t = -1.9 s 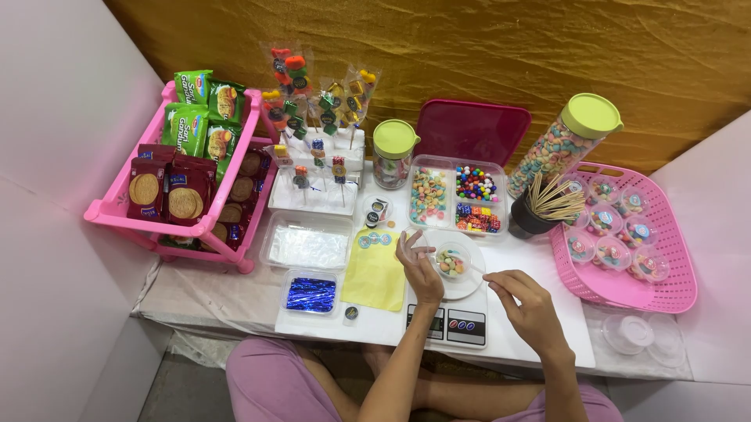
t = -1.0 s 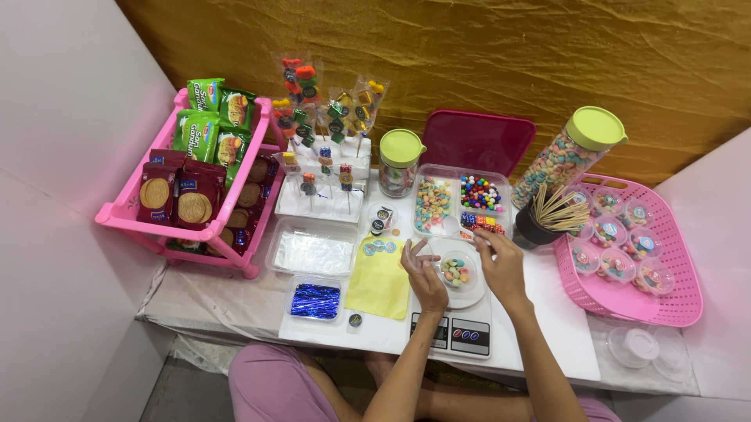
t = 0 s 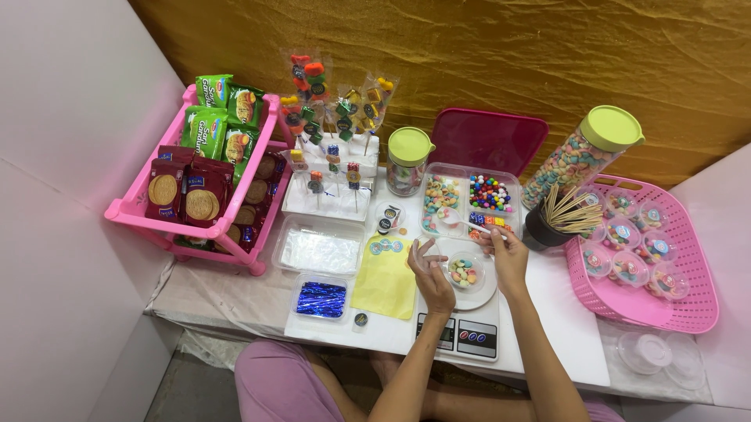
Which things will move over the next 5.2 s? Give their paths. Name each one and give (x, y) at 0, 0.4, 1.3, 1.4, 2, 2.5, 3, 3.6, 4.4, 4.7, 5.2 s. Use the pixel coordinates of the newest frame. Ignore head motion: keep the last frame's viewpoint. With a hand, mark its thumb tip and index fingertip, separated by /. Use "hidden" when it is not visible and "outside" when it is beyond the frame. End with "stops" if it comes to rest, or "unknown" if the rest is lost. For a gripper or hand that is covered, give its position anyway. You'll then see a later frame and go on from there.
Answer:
clear plastic spoon: (468, 224) (487, 240) (500, 273) (502, 274) (493, 284) (492, 281) (493, 280) (482, 283) (485, 288) (497, 269) (461, 211)
right hand: (494, 230)/(487, 224) (526, 249)/(518, 241) (534, 283)/(524, 277) (534, 288)/(526, 279) (516, 300)/(509, 292) (517, 301)/(508, 291) (516, 301)/(508, 288) (498, 309)/(488, 291) (509, 312)/(498, 301) (521, 287)/(512, 277) (472, 219)/(467, 213)

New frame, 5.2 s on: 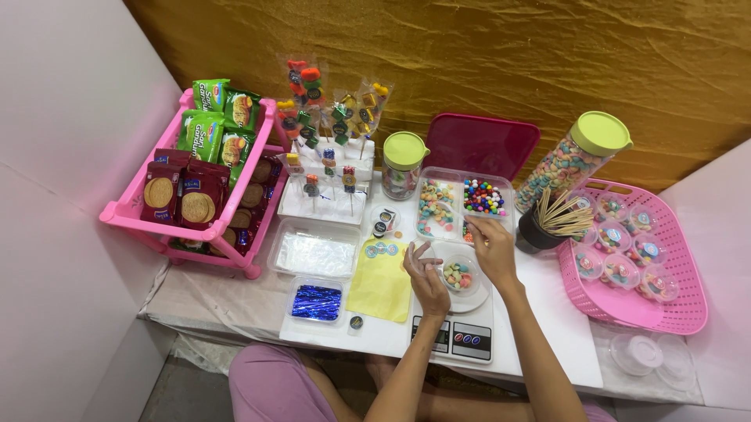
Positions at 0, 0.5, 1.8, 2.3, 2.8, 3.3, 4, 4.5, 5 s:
clear plastic spoon: (458, 215) (454, 230) (457, 229) (471, 231) (498, 263) (496, 274) (494, 287) (492, 282) (487, 281)
right hand: (469, 223)/(464, 217) (465, 235)/(458, 232) (482, 231)/(474, 228) (496, 232)/(489, 228) (540, 268)/(531, 264) (530, 286)/(523, 278) (522, 304)/(513, 296) (519, 303)/(510, 292) (511, 302)/(503, 290)

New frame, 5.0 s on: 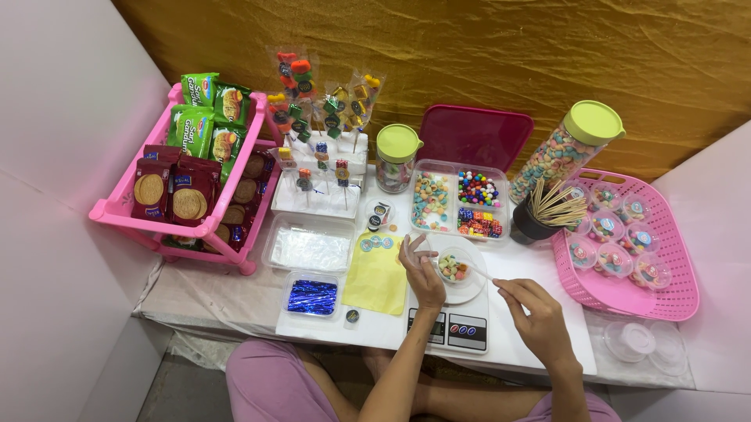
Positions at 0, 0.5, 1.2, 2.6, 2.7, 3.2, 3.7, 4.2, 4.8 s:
clear plastic spoon: (479, 272) (482, 253) (443, 206) (452, 213) (452, 215) (453, 224) (461, 224) (486, 246) (483, 269)
right hand: (503, 293)/(495, 281) (508, 269)/(501, 259) (453, 206)/(448, 203) (471, 213)/(465, 210) (471, 214)/(465, 211) (472, 220)/(466, 220) (483, 222)/(475, 220) (528, 249)/(520, 246) (517, 277)/(510, 271)

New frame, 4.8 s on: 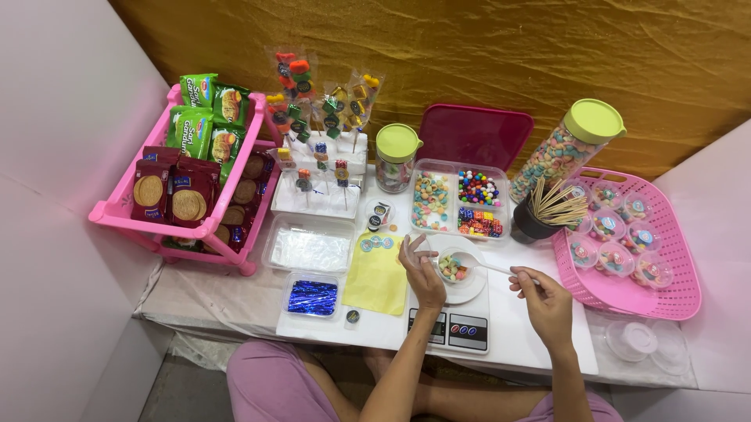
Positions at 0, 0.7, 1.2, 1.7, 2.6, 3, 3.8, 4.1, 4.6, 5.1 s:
clear plastic spoon: (488, 267) (492, 259) (447, 214) (448, 218) (455, 216) (476, 228) (494, 275) (496, 276) (491, 279) (483, 289)
right hand: (522, 275)/(515, 269) (520, 268)/(513, 262) (458, 215)/(455, 211) (463, 217)/(458, 215) (475, 215)/(468, 213) (500, 230)/(494, 227) (521, 293)/(516, 283) (523, 299)/(520, 287) (510, 302)/(506, 291) (506, 314)/(499, 301)

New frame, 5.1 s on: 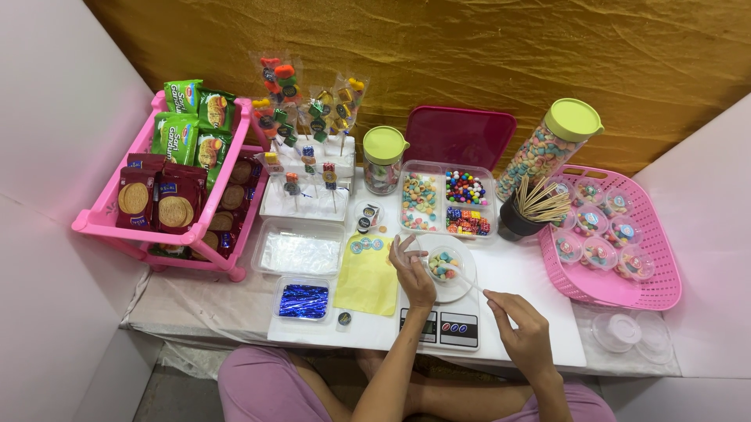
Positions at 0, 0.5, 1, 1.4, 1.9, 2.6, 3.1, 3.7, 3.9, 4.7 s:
clear plastic spoon: (469, 281) (467, 281) (471, 281) (478, 244) (439, 207) (437, 208) (441, 214) (441, 215) (443, 215) (479, 267)
right hand: (492, 305)/(485, 292) (490, 304)/(482, 292) (493, 300)/(488, 291) (508, 257)/(503, 249) (451, 210)/(448, 206) (451, 208)/(447, 204) (458, 212)/(454, 210) (463, 215)/(456, 213) (466, 216)/(461, 213) (510, 274)/(503, 269)

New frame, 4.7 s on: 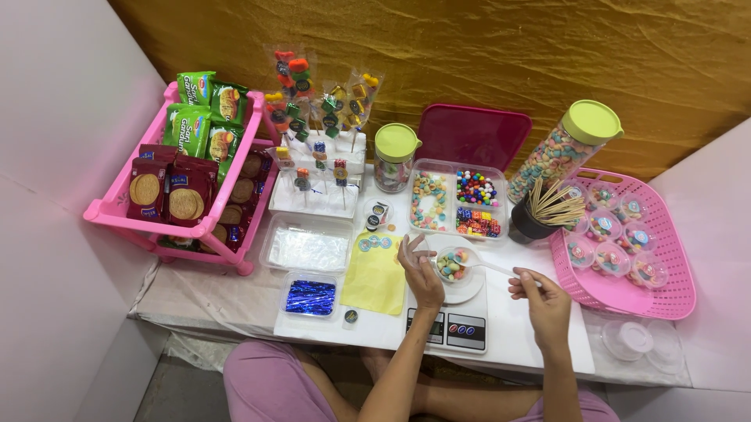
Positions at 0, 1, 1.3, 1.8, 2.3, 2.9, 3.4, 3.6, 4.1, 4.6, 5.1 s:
clear plastic spoon: (492, 267) (493, 278) (484, 278) (487, 281) (479, 283) (484, 262) (453, 202) (442, 190) (449, 206) (448, 209) (453, 214)
right hand: (523, 275)/(516, 269) (519, 299)/(513, 288) (508, 300)/(501, 290) (513, 303)/(505, 293) (503, 306)/(495, 294) (508, 281)/(502, 272) (466, 206)/(462, 202) (451, 195)/(447, 190) (464, 206)/(461, 204) (465, 210)/(461, 207) (471, 213)/(465, 211)

